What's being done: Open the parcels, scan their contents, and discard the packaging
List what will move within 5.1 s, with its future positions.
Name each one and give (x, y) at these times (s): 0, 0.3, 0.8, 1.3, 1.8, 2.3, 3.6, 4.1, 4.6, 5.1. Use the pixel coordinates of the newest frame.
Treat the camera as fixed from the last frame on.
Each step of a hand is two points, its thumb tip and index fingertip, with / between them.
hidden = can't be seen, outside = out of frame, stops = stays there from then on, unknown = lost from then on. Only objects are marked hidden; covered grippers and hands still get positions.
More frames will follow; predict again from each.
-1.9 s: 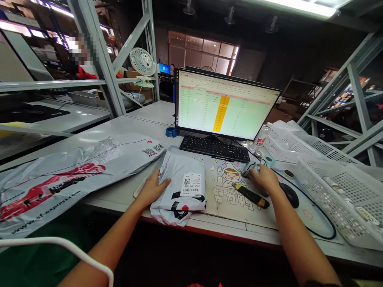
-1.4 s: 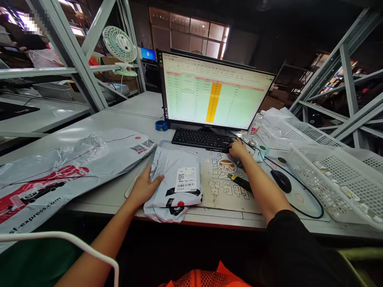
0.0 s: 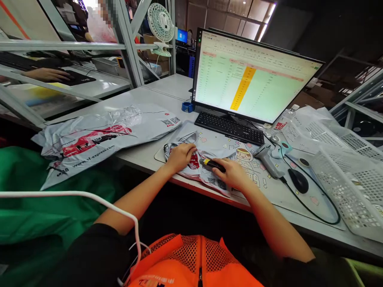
small grey plastic mailer bag: (197, 167) (199, 167) (190, 166) (182, 165) (188, 160) (190, 160) (250, 240) outside hidden hidden
black and yellow utility knife: (212, 164) (244, 157) (262, 179) stops
yellow 'beauty' pouch: hidden hidden hidden hidden (192, 154) (209, 161) (187, 158) (204, 153) (213, 156) (213, 160)
left hand: (195, 149)/(196, 151) (189, 147)/(190, 149) (204, 153)/(203, 155) (199, 145)/(199, 148) (185, 122)/(185, 124) (209, 157)/(208, 157) (189, 165)/(187, 150) (201, 150)/(197, 143) (208, 155)/(204, 148) (184, 141)/(174, 125)
right hand: (212, 169)/(209, 161) (242, 163)/(243, 155) (226, 169)/(222, 160) (205, 163)/(201, 164) (213, 198)/(213, 202) (229, 176)/(228, 179) (332, 227)/(327, 236) unknown

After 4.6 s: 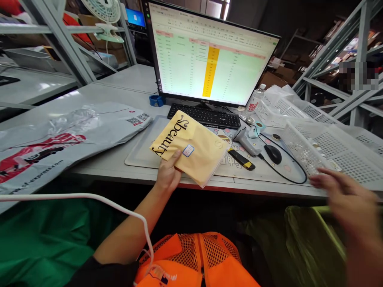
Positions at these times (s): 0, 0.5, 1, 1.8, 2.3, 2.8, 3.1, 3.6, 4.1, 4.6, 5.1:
yellow 'beauty' pouch: (191, 148) (191, 152) (184, 157) (183, 159) (188, 154) (194, 157) (197, 158) (193, 158) (195, 143) (159, 144) (148, 143)
beige round pad on clear backing: hidden hidden hidden hidden hidden hidden hidden hidden hidden (215, 136) (200, 133)
left hand: (182, 148)/(178, 142) (147, 138)/(131, 121) (198, 131)/(197, 133) (208, 142)/(207, 144) (202, 126)/(202, 126) (209, 128)/(207, 128) (214, 135)/(213, 135) (220, 142)/(218, 139) (168, 134)/(171, 142) (146, 135)/(137, 138) (211, 128)/(202, 134)
right hand: (315, 170)/(314, 170) (210, 129)/(209, 135) (205, 130)/(204, 137) (211, 144)/(211, 156) (204, 161)/(209, 170) (217, 154)/(217, 149) (212, 160)/(211, 154) (202, 164)/(207, 164) (210, 146)/(209, 151) (235, 123)/(232, 131) (206, 118)/(210, 127)

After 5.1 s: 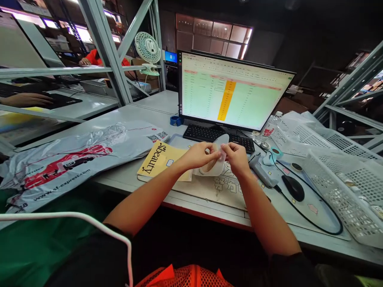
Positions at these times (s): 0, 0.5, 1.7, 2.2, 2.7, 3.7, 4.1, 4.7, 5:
beige round pad on clear backing: (212, 157) (203, 161) (205, 163) (212, 158) (218, 151) (212, 159) (220, 151) (220, 151) (216, 154)
left hand: (223, 153)/(214, 157) (208, 158)/(206, 162) (183, 151)/(184, 152) (180, 143)/(180, 146) (182, 143)/(182, 145) stops
right hand: (219, 144)/(223, 152) (214, 154)/(214, 160) (219, 156)/(218, 158) (227, 151)/(226, 152) (237, 145)/(235, 147) (229, 149)/(228, 152) (238, 145)/(237, 147) (238, 145)/(236, 147) (234, 147)/(232, 149)

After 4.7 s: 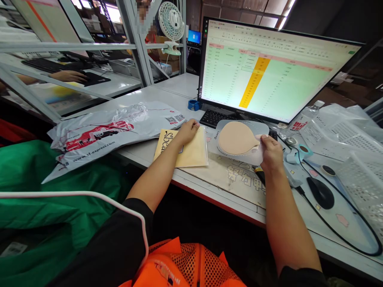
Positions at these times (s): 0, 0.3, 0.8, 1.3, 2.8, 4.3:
yellow 'beauty' pouch: (182, 147) (182, 147) (182, 146) (198, 155) (230, 152) (207, 165)
beige round pad on clear backing: (239, 140) (234, 142) (228, 145) (227, 149) hidden hidden
left hand: (198, 125)/(197, 128) (198, 124)/(197, 127) (200, 124)/(200, 127) (220, 127)/(214, 135) (260, 131)/(255, 136) (218, 128)/(216, 120)
right hand: (261, 135)/(258, 137) (257, 136)/(254, 138) (249, 137)/(246, 141) (234, 135)/(232, 143) (257, 134)/(251, 141) (312, 189)/(314, 182)

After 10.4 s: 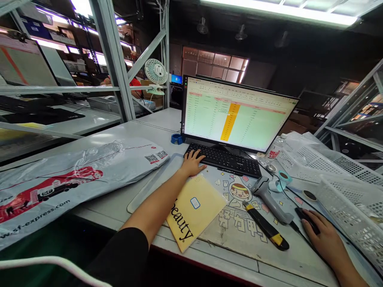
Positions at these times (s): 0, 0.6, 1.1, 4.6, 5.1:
black computer mouse: (307, 221) (306, 220) (308, 218) (320, 239) (320, 239)
left hand: (206, 165)/(205, 156) (206, 165)/(205, 155) (204, 163)/(197, 157) outside (107, 202)/(105, 174)

